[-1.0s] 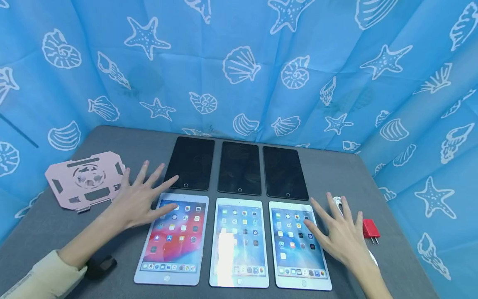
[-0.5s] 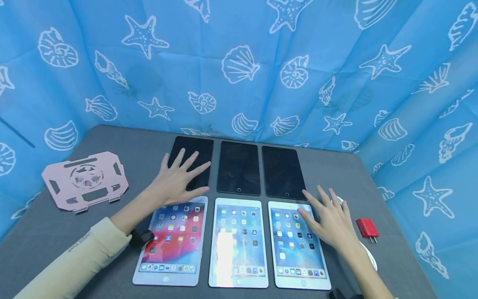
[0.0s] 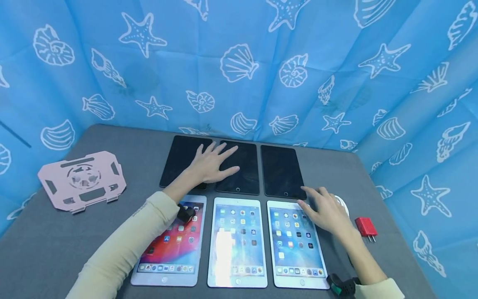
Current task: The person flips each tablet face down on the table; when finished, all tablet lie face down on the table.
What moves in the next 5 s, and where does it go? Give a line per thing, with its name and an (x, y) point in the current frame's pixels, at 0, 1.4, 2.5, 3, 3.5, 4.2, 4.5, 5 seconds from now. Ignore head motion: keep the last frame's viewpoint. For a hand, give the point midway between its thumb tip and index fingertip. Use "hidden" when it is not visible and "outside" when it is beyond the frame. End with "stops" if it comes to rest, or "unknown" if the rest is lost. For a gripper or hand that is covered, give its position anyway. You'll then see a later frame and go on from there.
dark gray tablet: (282, 172) (283, 172) (285, 166) (287, 164) (292, 164) (288, 161) (283, 160) (279, 166)
left hand: (242, 157) (271, 160) unknown
right hand: (305, 195) (306, 193) (307, 178) (309, 175) (309, 173) (294, 176) (290, 184) (289, 186)

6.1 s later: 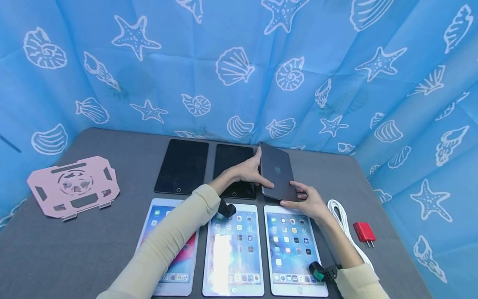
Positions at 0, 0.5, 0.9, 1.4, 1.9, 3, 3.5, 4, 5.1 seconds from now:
left hand: (271, 164) (271, 170) (273, 171) (273, 173) (273, 173) (247, 148) (231, 148) (230, 153) (230, 156)
right hand: (291, 193) (294, 193) (296, 193) (296, 193) (296, 193) (282, 180) (260, 182) (254, 188) (253, 186)

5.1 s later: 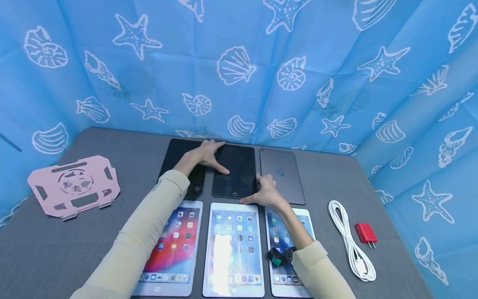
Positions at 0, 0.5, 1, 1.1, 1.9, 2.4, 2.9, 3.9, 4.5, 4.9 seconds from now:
dark gray tablet: (235, 171) (234, 171) (240, 170) (241, 170) (254, 167) (252, 163) (243, 159) (239, 160) (236, 161) (235, 162)
left hand: (231, 156) (231, 156) (234, 157) (236, 157) (248, 159) (252, 157) (250, 135) (243, 136) (239, 136) (238, 138)
right hand: (254, 186) (254, 185) (258, 179) (260, 179) (269, 174) (260, 170) (247, 173) (244, 179) (242, 180) (240, 180)

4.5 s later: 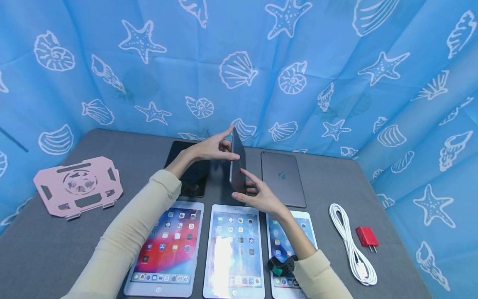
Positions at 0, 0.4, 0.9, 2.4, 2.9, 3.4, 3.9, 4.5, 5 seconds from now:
dark gray tablet: (238, 163) (236, 163) (236, 167) (237, 174) stops
left hand: (241, 139) (240, 140) (233, 149) unknown
right hand: (243, 182) (241, 182) (240, 184) (247, 188) (246, 188) (246, 188) (246, 188) (229, 184) (208, 180)

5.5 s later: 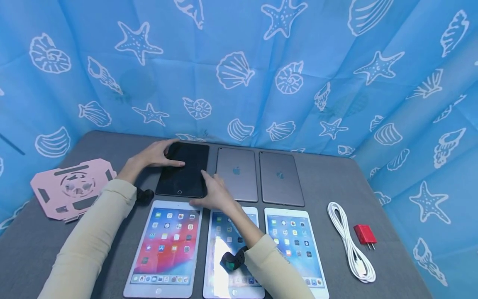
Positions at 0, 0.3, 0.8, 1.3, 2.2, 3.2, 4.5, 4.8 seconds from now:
dark gray tablet: (183, 169) (183, 169) (183, 169) (183, 169) (185, 168) (191, 166) (195, 159) (192, 159)
left hand: (185, 151) (186, 153) (186, 152) (186, 152) (187, 152) (193, 151) (205, 131) (201, 131)
right hand: (200, 186) (199, 185) (200, 185) (199, 183) (202, 178) (207, 171) (198, 163) (194, 171)

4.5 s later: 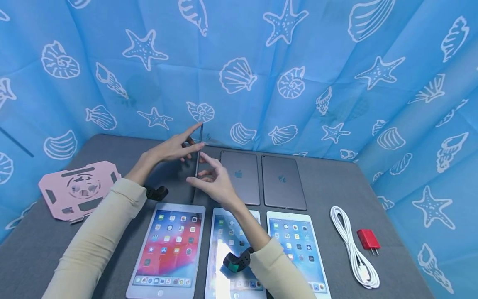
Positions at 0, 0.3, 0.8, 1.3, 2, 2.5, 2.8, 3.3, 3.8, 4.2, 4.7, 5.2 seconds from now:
dark gray tablet: (198, 162) (195, 162) (189, 160) (185, 161) (183, 162) (183, 165) (185, 167) (189, 170) stops
left hand: (208, 134) (204, 134) (193, 134) (189, 133) (187, 135) (181, 141) (184, 146) (188, 153) (188, 155) stops
right hand: (201, 165) (197, 173) (194, 186) (192, 187) (191, 186) (194, 186) (198, 187) (202, 188) stops

